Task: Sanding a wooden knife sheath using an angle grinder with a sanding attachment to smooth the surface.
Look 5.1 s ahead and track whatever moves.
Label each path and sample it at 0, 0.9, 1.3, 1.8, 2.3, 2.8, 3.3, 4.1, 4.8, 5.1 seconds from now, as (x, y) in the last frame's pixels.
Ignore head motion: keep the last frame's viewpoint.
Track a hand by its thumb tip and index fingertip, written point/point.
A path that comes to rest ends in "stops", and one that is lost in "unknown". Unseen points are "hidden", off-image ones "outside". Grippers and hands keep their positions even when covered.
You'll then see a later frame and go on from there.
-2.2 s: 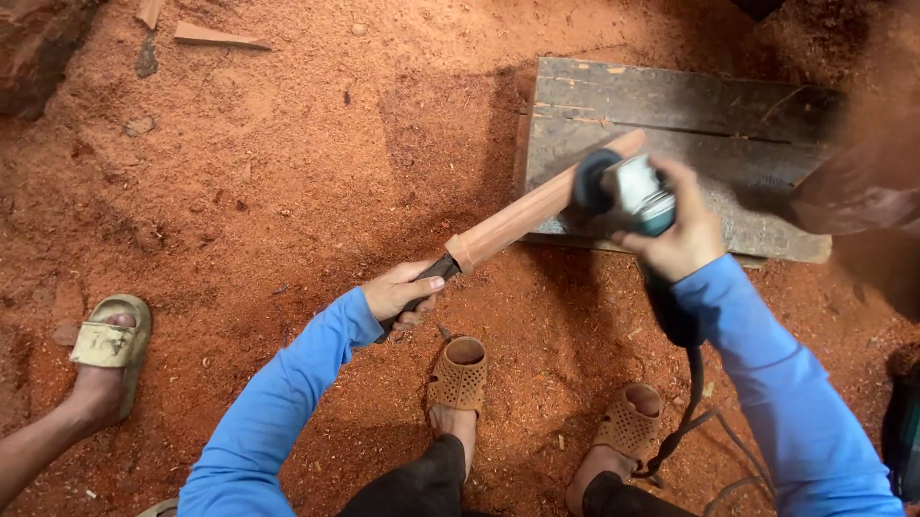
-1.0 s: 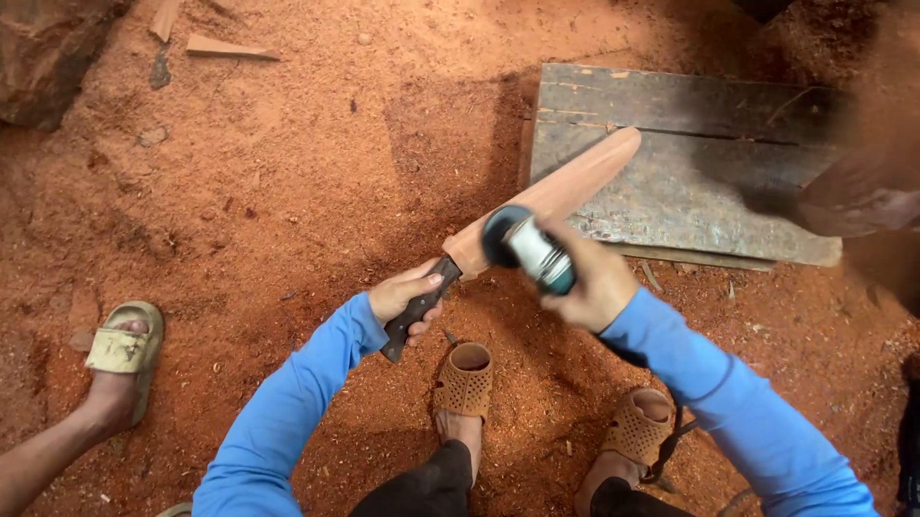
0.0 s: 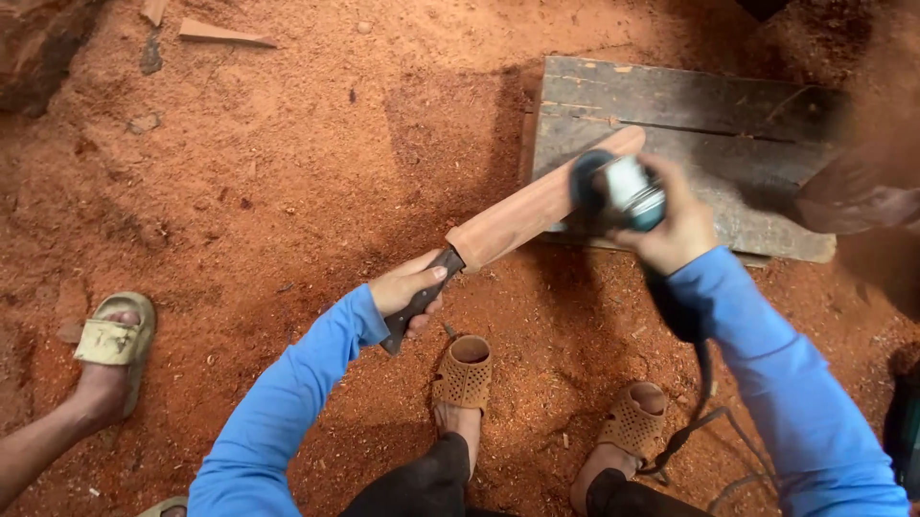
wooden sheath with dark-handled knife: (520, 215) (525, 205) (534, 205) (535, 204) (529, 211) (531, 216) (523, 237) (526, 235) (526, 233) (531, 223)
angle grinder with sanding disc: (638, 201) (665, 179) (555, 275) (581, 270) (689, 179) (571, 278) (648, 220) (647, 207) (626, 214) (574, 280)
left hand: (445, 275)/(459, 253) (445, 276)/(443, 221) (453, 292)/(450, 236) (456, 297)/(464, 248) (440, 294)/(459, 240) (441, 307)/(461, 271) (435, 313)/(463, 280) (445, 320)/(465, 305) (462, 315)/(475, 306) (463, 326)/(475, 312)
right hand: (605, 235)/(638, 153) (640, 207)/(675, 133) (556, 307)/(546, 237) (576, 309)/(576, 235) (658, 215)/(695, 136) (577, 308)/(564, 236) (630, 262)/(650, 176) (615, 235)/(643, 152) (612, 251)/(626, 172) (574, 312)/(559, 243)

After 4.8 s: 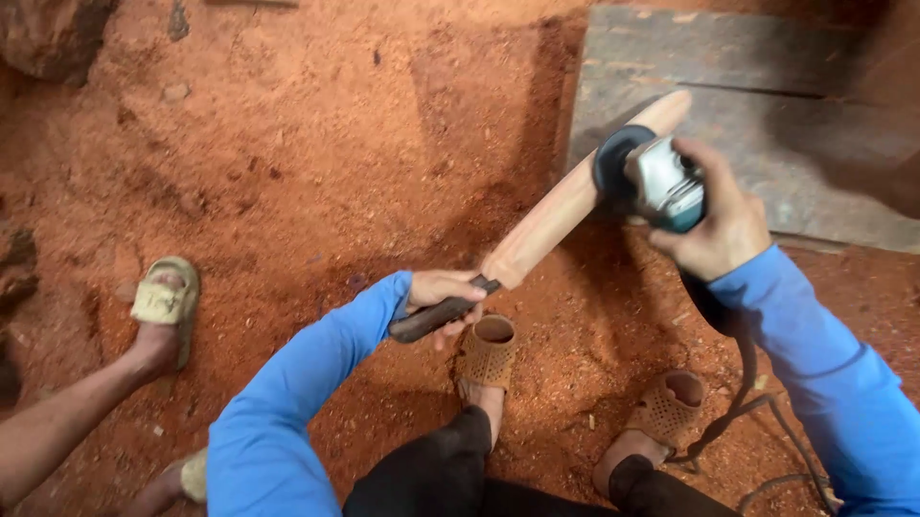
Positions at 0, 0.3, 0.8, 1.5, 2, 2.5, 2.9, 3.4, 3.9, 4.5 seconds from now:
wooden sheath with dark-handled knife: (558, 213) (564, 199) (557, 197) (559, 204) (561, 198) (554, 224) (568, 315) (558, 321) (548, 325) (540, 308)
angle grinder with sanding disc: (673, 197) (606, 267) (606, 245) (854, 285) (862, 405) (894, 428) (878, 441) (726, 394) (690, 377) (735, 355)
left hand: (484, 299)/(500, 287) (487, 307)/(501, 292) (481, 304)/(495, 291) (545, 295)/(544, 310) (572, 249)/(533, 226) (594, 209)/(539, 171) (586, 355)/(591, 274) (564, 360)/(586, 285) (549, 350)/(593, 314) (533, 325)/(572, 237)
right hand: (652, 237)/(676, 147) (605, 301)/(592, 227) (599, 283)/(596, 200) (784, 307)/(903, 212) (799, 413)/outside (818, 435)/outside (782, 442)/outside (658, 409)/(790, 354) (636, 384)/(758, 348) (663, 348)/(826, 312)

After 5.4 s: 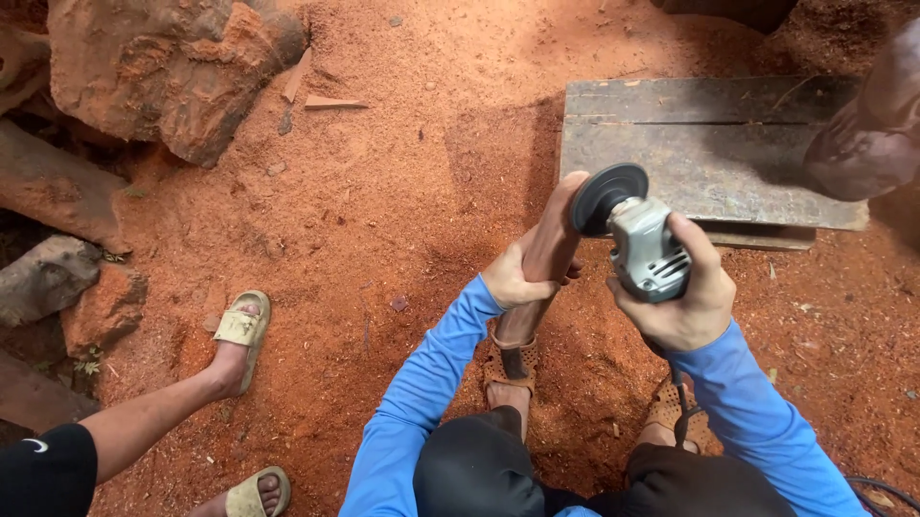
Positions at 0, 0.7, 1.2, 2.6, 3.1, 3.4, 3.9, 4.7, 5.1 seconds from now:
angle grinder with sanding disc: (648, 257) (631, 265) (646, 259) (649, 263) (671, 275) (684, 261) (650, 248) (622, 252) (693, 244)
left hand: (567, 290)/(574, 235) (555, 288)/(556, 239) (559, 290)/(562, 226) (558, 283)/(556, 235) (566, 297)/(564, 234) (562, 296)/(541, 241) (540, 283)/(548, 235) (535, 266)/(540, 228) (543, 230)/(545, 218)
right hand: (617, 275)/(677, 213) (602, 287)/(647, 235) (613, 279)/(676, 222) (618, 281)/(678, 225) (634, 304)/(698, 228) (642, 292)/(725, 216) (607, 271)/(688, 197) (594, 273)/(645, 213) (655, 259)/(727, 200)

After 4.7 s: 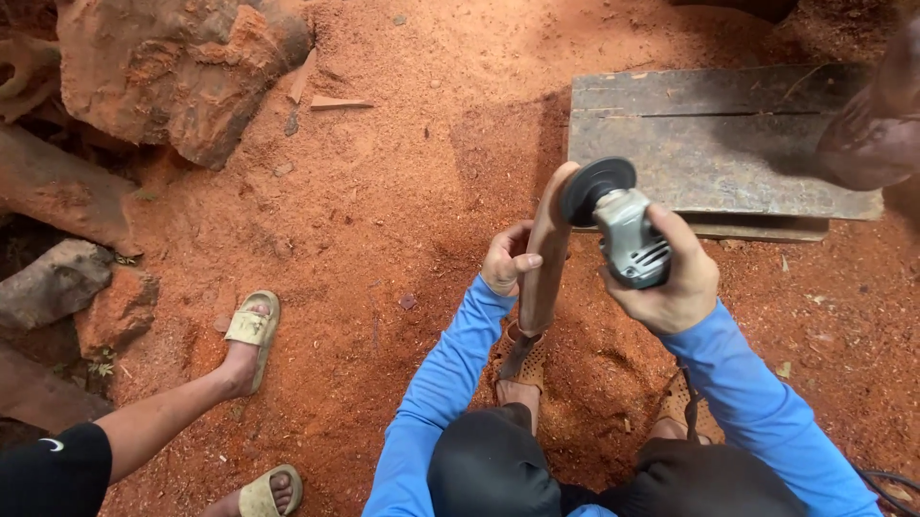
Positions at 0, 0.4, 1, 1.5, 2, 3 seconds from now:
wooden sheath with dark-handled knife: (542, 261) (554, 247) (564, 254) (557, 251) (557, 244) (560, 252)
angle grinder with sanding disc: (632, 246) (705, 236) (803, 270) (645, 253) (662, 177) (646, 208)
left hand: (544, 262)/(549, 224) (551, 226)/(553, 214) (576, 268)/(540, 237) (560, 297)/(530, 270) (547, 297)/(523, 276) (543, 295)/(527, 274)
right hand: (604, 267)/(656, 206) (666, 252)/(739, 192) (748, 285)/(859, 234) (648, 289)/(644, 222) (647, 208)/(660, 139) (637, 243)/(641, 176)

